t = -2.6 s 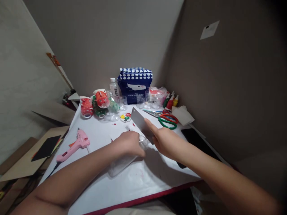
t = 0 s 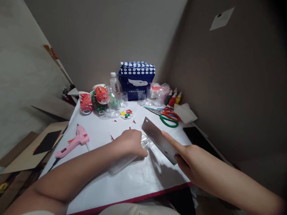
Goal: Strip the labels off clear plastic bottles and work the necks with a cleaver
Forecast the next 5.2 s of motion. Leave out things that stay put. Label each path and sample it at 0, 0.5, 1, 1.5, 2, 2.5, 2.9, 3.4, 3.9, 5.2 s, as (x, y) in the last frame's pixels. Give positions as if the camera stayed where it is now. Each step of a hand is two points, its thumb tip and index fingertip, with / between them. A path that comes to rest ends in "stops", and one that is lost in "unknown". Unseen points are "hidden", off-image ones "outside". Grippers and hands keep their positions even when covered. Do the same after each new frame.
steel cleaver: (159, 140) (147, 126) (155, 136) (154, 135) (143, 122) (159, 142) (144, 122) (154, 136) (152, 135) (143, 120)
left hand: (145, 153)/(138, 143) (147, 151)/(137, 143) (148, 147)/(138, 142) (147, 149)/(137, 143) (148, 150)/(137, 142) (148, 150)/(138, 143) (150, 152)/(137, 142) (149, 155)/(138, 142) (146, 153)/(137, 144) (145, 153)/(137, 143)
right hand: (180, 156)/(163, 131) (163, 141)/(152, 120) (175, 155)/(157, 130) (174, 152)/(160, 128) (157, 134)/(146, 115) (183, 164)/(165, 135) (156, 135)/(147, 114) (174, 155)/(158, 129) (174, 160)/(157, 131) (158, 136)/(148, 115)

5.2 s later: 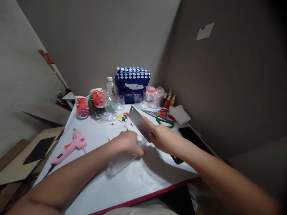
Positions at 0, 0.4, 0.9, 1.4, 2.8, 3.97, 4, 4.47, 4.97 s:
steel cleaver: (140, 122) (150, 135) (152, 136) (140, 124) (140, 124) (153, 138) (154, 139) (152, 137) (143, 125)
right hand: (154, 137)/(145, 117) (168, 149)/(154, 127) (169, 151)/(155, 127) (154, 134)/(142, 116) (154, 135)/(144, 117) (174, 155)/(160, 131) (172, 153)/(159, 130) (170, 153)/(158, 130) (157, 142)/(149, 120)

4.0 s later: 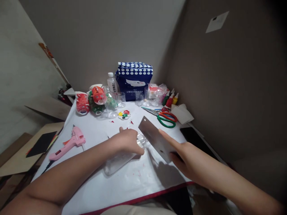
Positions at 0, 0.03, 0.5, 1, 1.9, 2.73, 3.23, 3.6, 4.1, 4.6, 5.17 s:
steel cleaver: (155, 139) (156, 139) (153, 137) (145, 124) (148, 134) (152, 138) (144, 127) (145, 129) (152, 138) (144, 124) (143, 122)
right hand: (176, 157)/(162, 132) (174, 155)/(161, 130) (172, 154)/(160, 130) (159, 142)/(151, 120) (166, 157)/(155, 133) (171, 162)/(158, 135) (162, 150)/(150, 125) (162, 149)/(152, 126) (170, 157)/(159, 133) (160, 142)/(153, 120) (155, 137)/(149, 115)

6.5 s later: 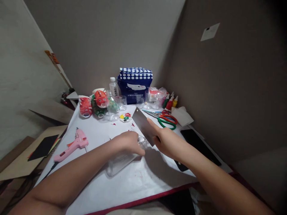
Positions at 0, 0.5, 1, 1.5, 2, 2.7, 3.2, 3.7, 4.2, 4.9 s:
steel cleaver: (143, 126) (149, 134) (154, 139) (144, 127) (143, 124) (142, 125) (152, 137) (152, 136) (143, 124) (143, 126)
left hand: (143, 155)/(136, 147) (143, 155)/(136, 145) (142, 155)/(136, 146) (143, 155)/(136, 146) (143, 155)/(137, 146) (144, 154)/(137, 146) (146, 153)/(137, 147) (153, 153)/(137, 147) (147, 151)/(137, 147) (147, 156)/(137, 147)
right hand: (156, 138)/(149, 118) (165, 150)/(153, 127) (173, 158)/(159, 133) (160, 145)/(151, 123) (155, 135)/(147, 116) (154, 137)/(145, 117) (170, 154)/(157, 130) (170, 154)/(157, 130) (156, 138)/(148, 117) (158, 142)/(148, 120)

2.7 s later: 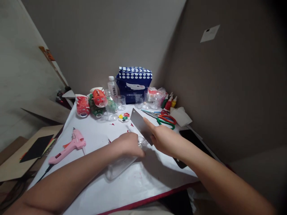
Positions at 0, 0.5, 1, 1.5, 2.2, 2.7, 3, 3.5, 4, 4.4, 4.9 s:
steel cleaver: (142, 125) (152, 138) (152, 137) (142, 125) (143, 127) (146, 131) (150, 135) (143, 126) (148, 133) (154, 141) (144, 128)
left hand: (144, 156)/(136, 147) (145, 154)/(136, 148) (153, 154)/(137, 148) (146, 152)/(136, 148) (147, 157)/(136, 148) (148, 155)/(137, 148) (148, 155)/(136, 149) (148, 156)/(137, 148) (147, 156)/(138, 149) (145, 157)/(137, 148) (145, 158)/(137, 147)
right hand: (154, 137)/(145, 117) (170, 155)/(157, 131) (170, 155)/(157, 131) (156, 139)/(148, 118) (158, 143)/(148, 121) (163, 149)/(150, 125) (169, 153)/(156, 129) (156, 140)/(146, 120) (166, 150)/(153, 127) (175, 163)/(158, 135) (159, 145)/(149, 123)

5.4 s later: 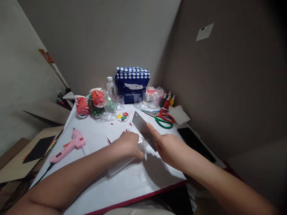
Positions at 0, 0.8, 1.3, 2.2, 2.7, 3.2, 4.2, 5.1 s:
steel cleaver: (145, 130) (140, 124) (156, 138) (152, 137) (151, 137) (149, 134) (143, 125) (148, 133)
right hand: (161, 146)/(149, 124) (157, 145)/(143, 120) (174, 153)/(165, 130) (168, 155)/(158, 132) (168, 154)/(158, 132) (167, 152)/(155, 129) (155, 136)/(147, 117) (166, 149)/(154, 126)

